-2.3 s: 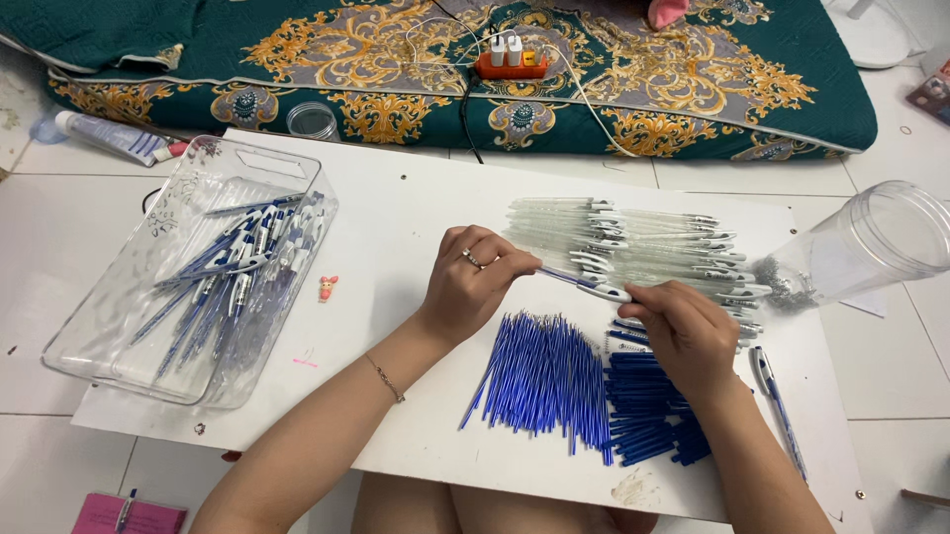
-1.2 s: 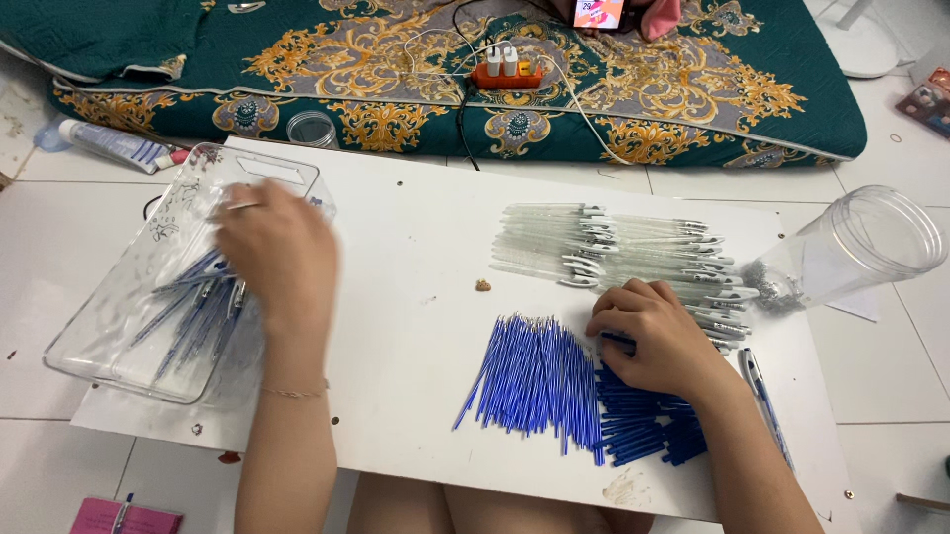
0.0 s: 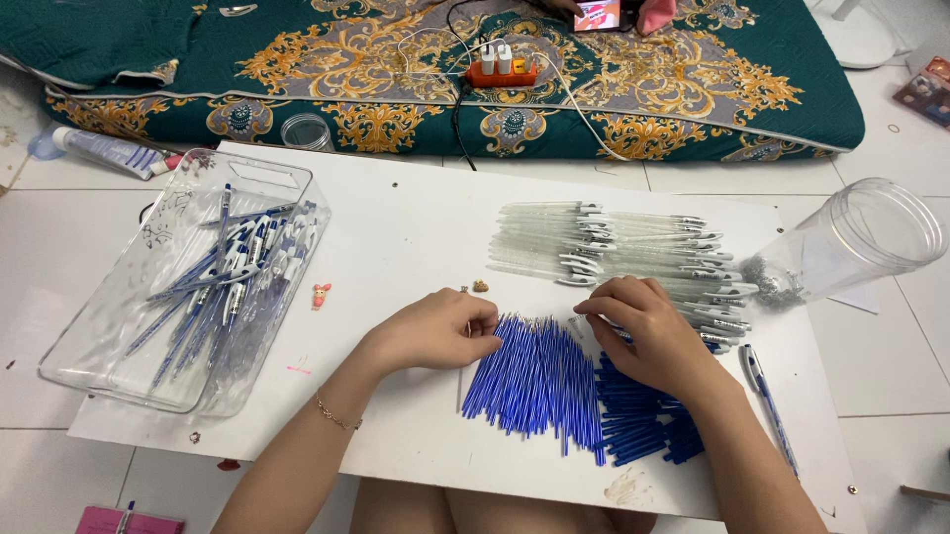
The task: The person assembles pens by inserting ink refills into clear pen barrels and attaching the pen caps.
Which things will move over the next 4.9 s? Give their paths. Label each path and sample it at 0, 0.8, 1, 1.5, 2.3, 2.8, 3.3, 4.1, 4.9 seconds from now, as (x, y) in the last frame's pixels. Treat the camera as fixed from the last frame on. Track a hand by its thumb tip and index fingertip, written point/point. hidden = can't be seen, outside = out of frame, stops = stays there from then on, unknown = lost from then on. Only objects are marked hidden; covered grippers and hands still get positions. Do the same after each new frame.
blue ink refill: (478, 335) (534, 338) (533, 339) (532, 331) (525, 320) (543, 300) (551, 316) hidden hidden
clear pen barrel with white clip: hidden hidden hidden hidden hidden (577, 271) (626, 270) (517, 280) (514, 318)
left hand: (493, 341)/(485, 349) (542, 337)/(552, 346) (540, 339)/(548, 350) (546, 337)/(550, 329) (544, 335)/(539, 339) (543, 313)/(542, 316) (548, 323)/(547, 329) (522, 289)/(531, 269) (540, 347)/(551, 316)
right hand: (592, 316)/(583, 316) (589, 308)/(575, 309) (592, 304)/(577, 309) (570, 313)/(554, 295) (576, 303)/(572, 294) (586, 286)/(576, 275) (604, 286)/(599, 270) (603, 352)/(602, 351) (606, 337)/(604, 335)

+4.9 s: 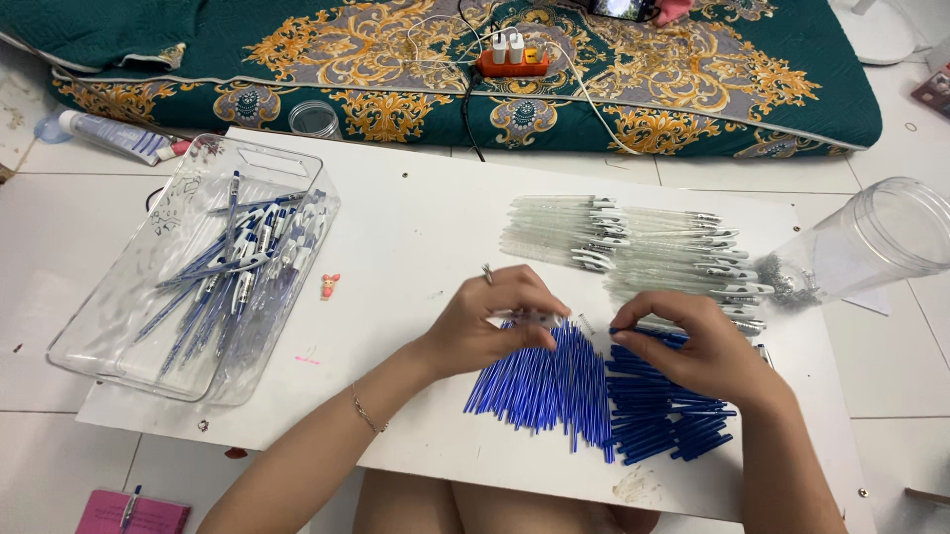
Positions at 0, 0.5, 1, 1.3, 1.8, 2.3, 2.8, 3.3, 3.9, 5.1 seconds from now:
clear pen barrel with white clip: (528, 316) (546, 324) (550, 324) (553, 324) (547, 322) (542, 324) (541, 323) (540, 323) (539, 322) hidden
dark blue pen cap tube: (647, 335) (620, 330) (608, 328) (600, 326) (592, 325) (590, 326) (590, 329) (614, 333) (613, 328) hidden
left hand: (555, 346)/(566, 315) (558, 328)/(573, 312) (564, 322)/(563, 316) (564, 323)/(566, 316) (561, 328)/(564, 311) (560, 332)/(564, 309) (563, 336)/(563, 308) (559, 333)/(561, 301) (562, 330)/(560, 299) (534, 316)/(540, 325)
right hand: (620, 336)/(617, 334) (603, 329)/(599, 314) (589, 325)/(585, 295) (578, 328)/(584, 290) (585, 324)/(588, 318) (582, 327)/(584, 323) (583, 331)/(584, 325) (587, 318)/(584, 332) (587, 317)/(587, 322) (597, 306)/(594, 304)

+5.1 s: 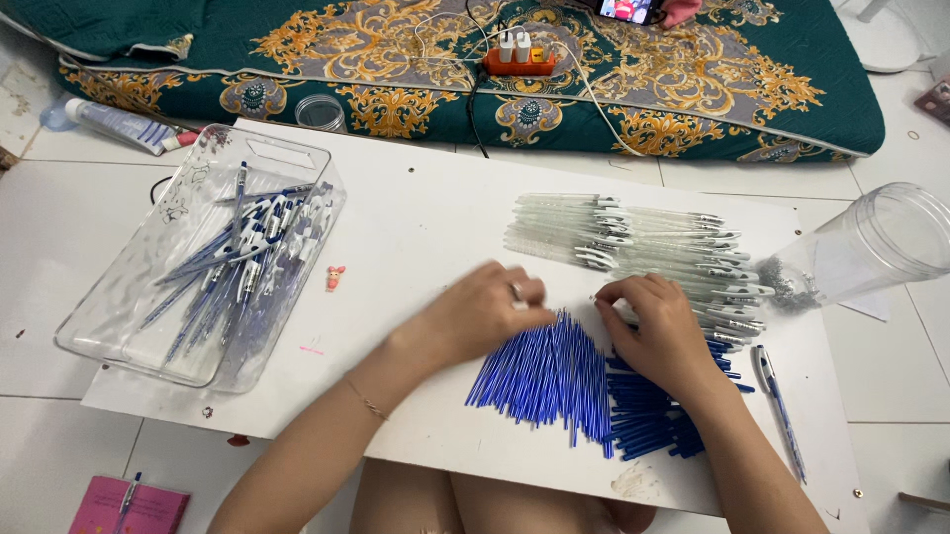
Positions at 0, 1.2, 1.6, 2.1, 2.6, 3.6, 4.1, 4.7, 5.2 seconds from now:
blue ink refill: hidden (580, 328) (579, 326) (568, 317) (623, 282) (652, 265) (661, 253) (613, 272) hidden
clear pen barrel with white clip: hidden hidden hidden (568, 258) (568, 258) (567, 270) (563, 265) (577, 267) (559, 229)
left hand: (539, 310)/(544, 319) (585, 361)/(580, 364) (585, 360)/(578, 363) (581, 325)/(567, 343) (536, 263)/(572, 245) (539, 269)/(532, 264) (525, 243)/(519, 247) (554, 270)/(550, 263) (529, 244)/(540, 235)
right hand: (600, 302)/(597, 300) (595, 312)/(585, 304) (590, 321)/(583, 309) (584, 355)/(569, 322) (604, 300)/(600, 292) (634, 287)/(630, 279) (697, 261)/(676, 247) (654, 283)/(629, 265) (627, 339)/(621, 328)

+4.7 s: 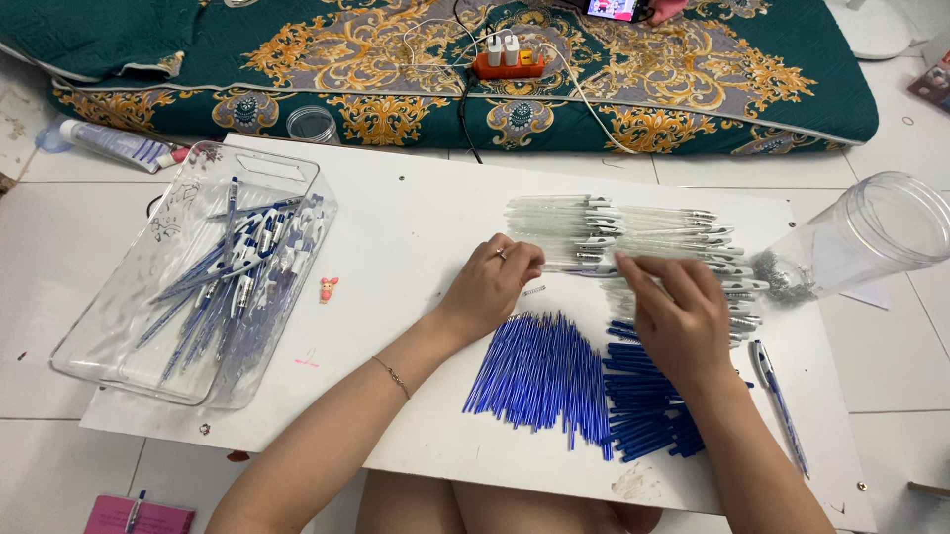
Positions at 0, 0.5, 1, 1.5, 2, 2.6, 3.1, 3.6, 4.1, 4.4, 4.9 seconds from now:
clear pen barrel with white clip: (564, 268) (543, 232) (547, 239) (551, 255) (559, 267) (558, 265) (556, 273) (554, 273) (560, 279) (550, 264) (553, 282)
dark blue pen cap tube: hidden (632, 333) (631, 330) (656, 282) (640, 284) (642, 285) (613, 291) (613, 291) (633, 300) (628, 283) (616, 301)
left hand: (543, 272)/(539, 264) (516, 247)/(527, 238) (523, 251)/(532, 242) (512, 251)/(535, 248) (513, 258)/(537, 256) (515, 257)/(536, 254) (518, 263)/(537, 265) (505, 256)/(537, 260) (510, 258)/(539, 263) (495, 250)/(530, 253) (497, 259)/(536, 265)
right hand: (642, 281)/(616, 264) (618, 338)/(612, 327) (609, 331)/(616, 329) (645, 273)/(631, 272) (632, 277)/(630, 276) (630, 279)/(626, 280) (617, 290)/(613, 276) (621, 296)/(616, 277) (599, 305)/(610, 268) (624, 285)/(621, 270) (606, 303)/(602, 285)

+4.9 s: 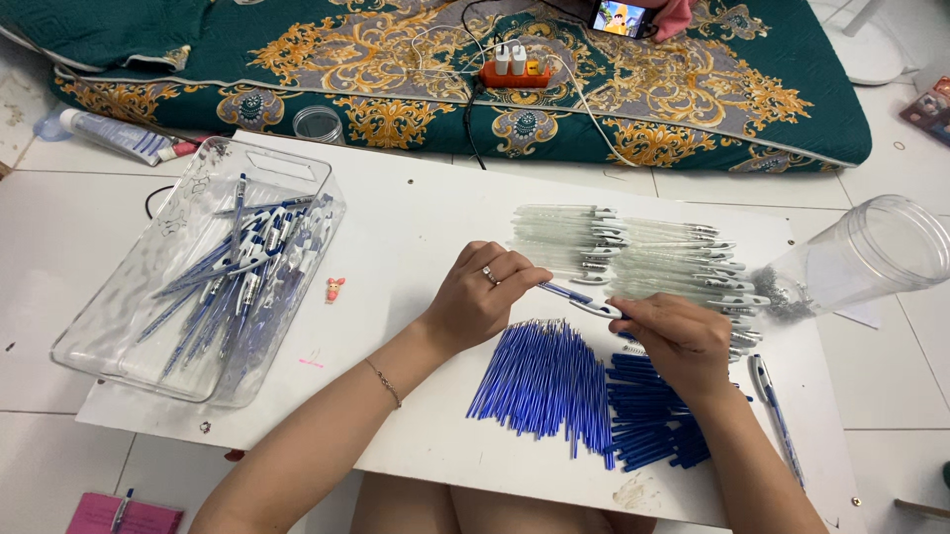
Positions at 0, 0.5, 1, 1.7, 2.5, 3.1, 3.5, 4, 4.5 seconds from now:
clear pen barrel with white clip: (566, 294) (565, 298) (329, 159) hidden hidden hidden hidden hidden hidden
left hand: (510, 268)/(548, 276) (523, 269)/(548, 275) (302, 193)/(315, 168) (353, 217)/(347, 207) (558, 382)/(537, 335) (559, 380)/(541, 337) stops
right hand: (614, 316)/(612, 298) (617, 320)/(609, 318) (572, 318)/(567, 313) (557, 326)/(554, 323) (577, 298)/(576, 314) (581, 302)/(576, 317) (568, 306)/(568, 309) (562, 321)/(566, 325) (566, 323)/(568, 327)

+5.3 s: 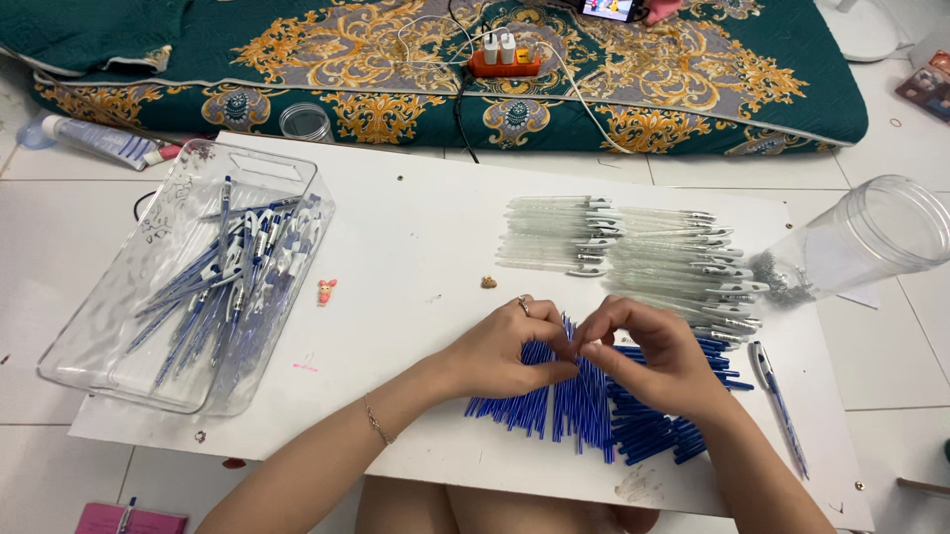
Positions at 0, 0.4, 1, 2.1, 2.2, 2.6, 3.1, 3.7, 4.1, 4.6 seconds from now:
blue ink refill: (576, 350) (592, 356) (638, 270) (629, 267) (645, 265) (646, 259) (624, 270) hidden hidden hidden
left hand: (577, 372)/(568, 366) (530, 294)/(538, 281) (512, 263)/(505, 265) (490, 239)/(497, 246) (489, 237)/(497, 244) (489, 238)/(498, 245) (534, 268)/(536, 253) (528, 272)/(548, 265) (531, 274)/(551, 269) (534, 276)/(551, 272)
right hand: (578, 353)/(583, 345) (572, 367)/(559, 366) (659, 268)/(647, 266) (639, 270)/(628, 265) (642, 265)/(633, 260) (656, 263)/(644, 256) (660, 268)/(636, 259) (638, 339)/(629, 330) (631, 333)/(631, 323) (611, 332)/(620, 327)

